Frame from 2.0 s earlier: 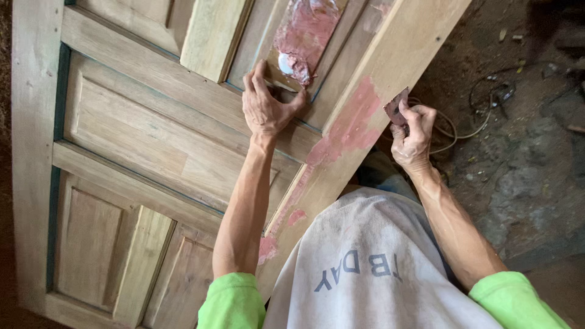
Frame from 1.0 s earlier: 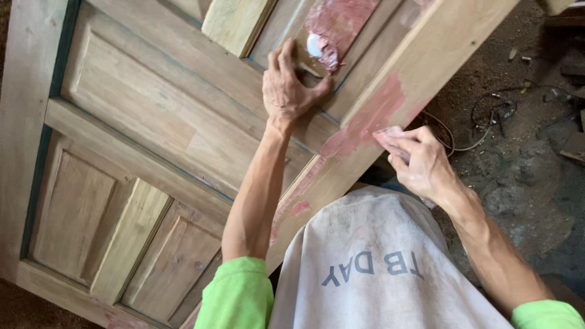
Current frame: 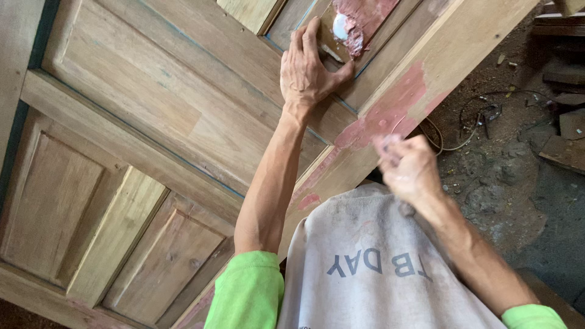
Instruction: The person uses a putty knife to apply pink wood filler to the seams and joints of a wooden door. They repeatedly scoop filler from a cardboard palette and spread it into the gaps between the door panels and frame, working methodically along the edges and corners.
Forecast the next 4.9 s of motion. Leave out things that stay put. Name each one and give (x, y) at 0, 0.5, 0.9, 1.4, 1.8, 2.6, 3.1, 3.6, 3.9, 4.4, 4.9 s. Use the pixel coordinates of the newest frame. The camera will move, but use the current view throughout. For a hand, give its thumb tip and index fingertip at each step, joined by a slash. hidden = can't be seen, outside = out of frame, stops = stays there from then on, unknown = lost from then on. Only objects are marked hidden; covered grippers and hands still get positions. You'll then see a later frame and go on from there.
cardboard palette with pink filler: (358, 20) (369, 1) outside outside outside outside outside outside outside outside outside
putty knife: (388, 149) (455, 106) (501, 60) (505, 58) outside outside outside outside outside (516, 6) (357, 65)
left hand: (349, 63)/(313, 18) (354, 63)/(316, 22) (413, 16)/outside outside outside outside outside outside outside outside (242, 43)/(261, 32)
right hand: (386, 162)/(391, 151) (461, 128)/(456, 110) (496, 80)/(499, 61) (501, 75)/(487, 54) (548, 12)/outside outside outside (572, 1)/outside (546, 5)/outside (518, 27)/(518, 5) (353, 83)/(354, 71)

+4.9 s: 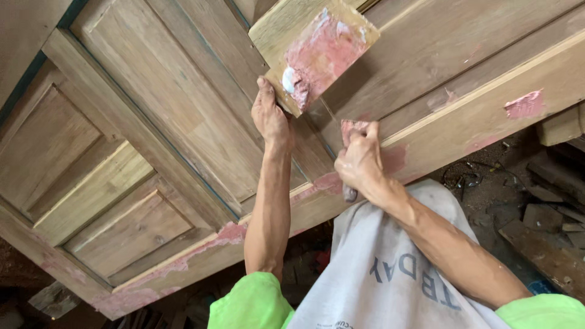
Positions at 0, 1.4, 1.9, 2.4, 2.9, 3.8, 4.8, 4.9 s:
cardboard palette with pink filler: (320, 57) (436, 37) (441, 42) (437, 41) (435, 43) (436, 40) (446, 40) (445, 40)
putty knife: (353, 133) (527, 142) (508, 132) (555, 135) (559, 135) (544, 129) outside (576, 114)
left hand: (261, 83)/(280, 77) (382, 24)/(389, 43) (389, 24)/(392, 46) (387, 24)/(388, 48) (387, 24)/(393, 41) (388, 22)/(393, 43) (393, 27)/(397, 48) (393, 27)/(396, 48)
right hand: (345, 146)/(349, 136) (524, 155)/(529, 135) (503, 155)/(503, 138) (538, 157)/(548, 145) (547, 149)/(547, 125) (529, 149)/(537, 129) outside/(579, 109) (574, 106)/(559, 117)

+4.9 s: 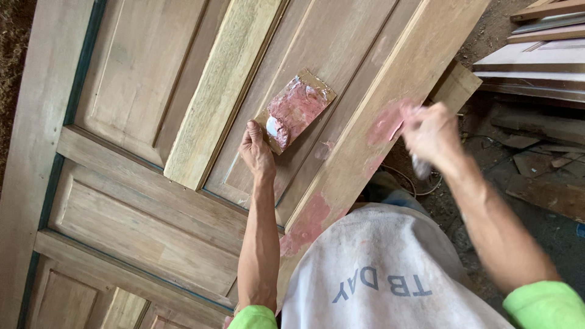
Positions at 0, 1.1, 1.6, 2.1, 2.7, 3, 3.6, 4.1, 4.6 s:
cardboard palette with pink filler: (295, 110) (338, 19) (338, 20) (343, 18) (339, 18) (339, 22) (340, 18) (348, 13) (345, 13)
putty knife: (411, 117) outside outside outside outside outside outside (361, 5) (336, 16)
left hand: (251, 123)/(266, 130) (290, 35)/(308, 52) (292, 32)/(307, 51) (293, 29)/(308, 50) (291, 34)/(304, 52) (292, 38)/(304, 53) (293, 35)/(308, 49) (295, 31)/(301, 38) (301, 22)/(302, 30)
right hand: (406, 114)/(404, 124) (492, 12)/outside outside outside outside outside outside (390, 3)/(368, 6) (369, 4)/(346, 14)

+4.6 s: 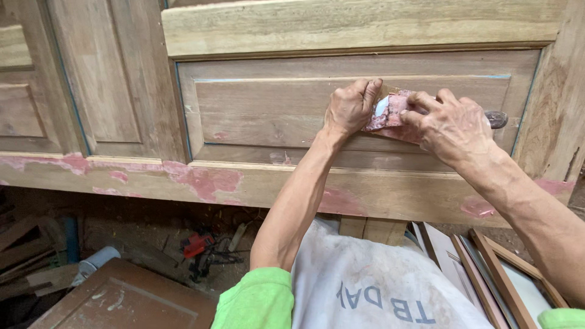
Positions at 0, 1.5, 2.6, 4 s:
putty knife: (399, 110) (414, 142) (516, 180) (564, 152)
left hand: (379, 80)/(374, 83) (373, 81)/(367, 88) stops
right hand: (421, 135)/(404, 118) (409, 161)/(410, 156) (494, 190)/(500, 187) (565, 184)/(562, 163)

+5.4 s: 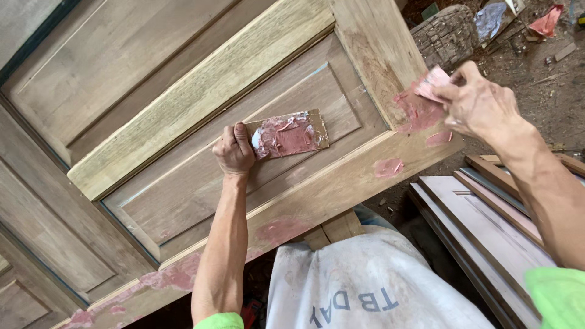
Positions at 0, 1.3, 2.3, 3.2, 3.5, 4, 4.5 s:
putty knife: (433, 85) (424, 62) (442, 129) (418, 111) (401, 127) (409, 102) (441, 129)
right hand: (451, 111)/(438, 93) (443, 85)/(428, 71) (434, 144)/(445, 143) (418, 130)/(425, 113) (395, 141)/(398, 131) (410, 124)/(408, 105) (446, 163)/(445, 135)

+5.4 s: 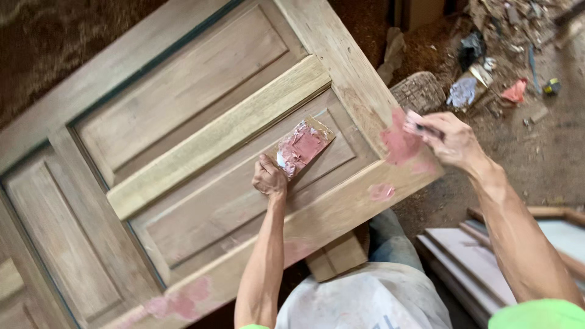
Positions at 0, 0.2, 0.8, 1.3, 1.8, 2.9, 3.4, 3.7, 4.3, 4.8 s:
cardboard palette with pink filler: (300, 148) (307, 145) (309, 146) (308, 145) (307, 145) (309, 144) (308, 143) (309, 140) (302, 131) (301, 129)
putty knife: (416, 124) (394, 100) (389, 85) (412, 125) (416, 121) (427, 147) (327, 149) (313, 151) (365, 52) (365, 31)
left hand: (261, 155)/(270, 161) (269, 159)/(276, 167) (272, 162)/(277, 167) (272, 160)/(275, 166) (272, 160)/(276, 165) (273, 160)/(279, 166) (270, 156)/(276, 163) (271, 155)/(278, 161) (265, 144)/(270, 150) (264, 143)/(271, 153)
right hand: (424, 131)/(419, 117) (408, 104)/(395, 95) (400, 93)/(391, 85) (420, 135)/(414, 129) (433, 127)/(419, 117) (437, 157)/(431, 151) (344, 152)/(332, 148) (341, 162)/(315, 153) (378, 53)/(367, 48) (378, 37)/(370, 32)

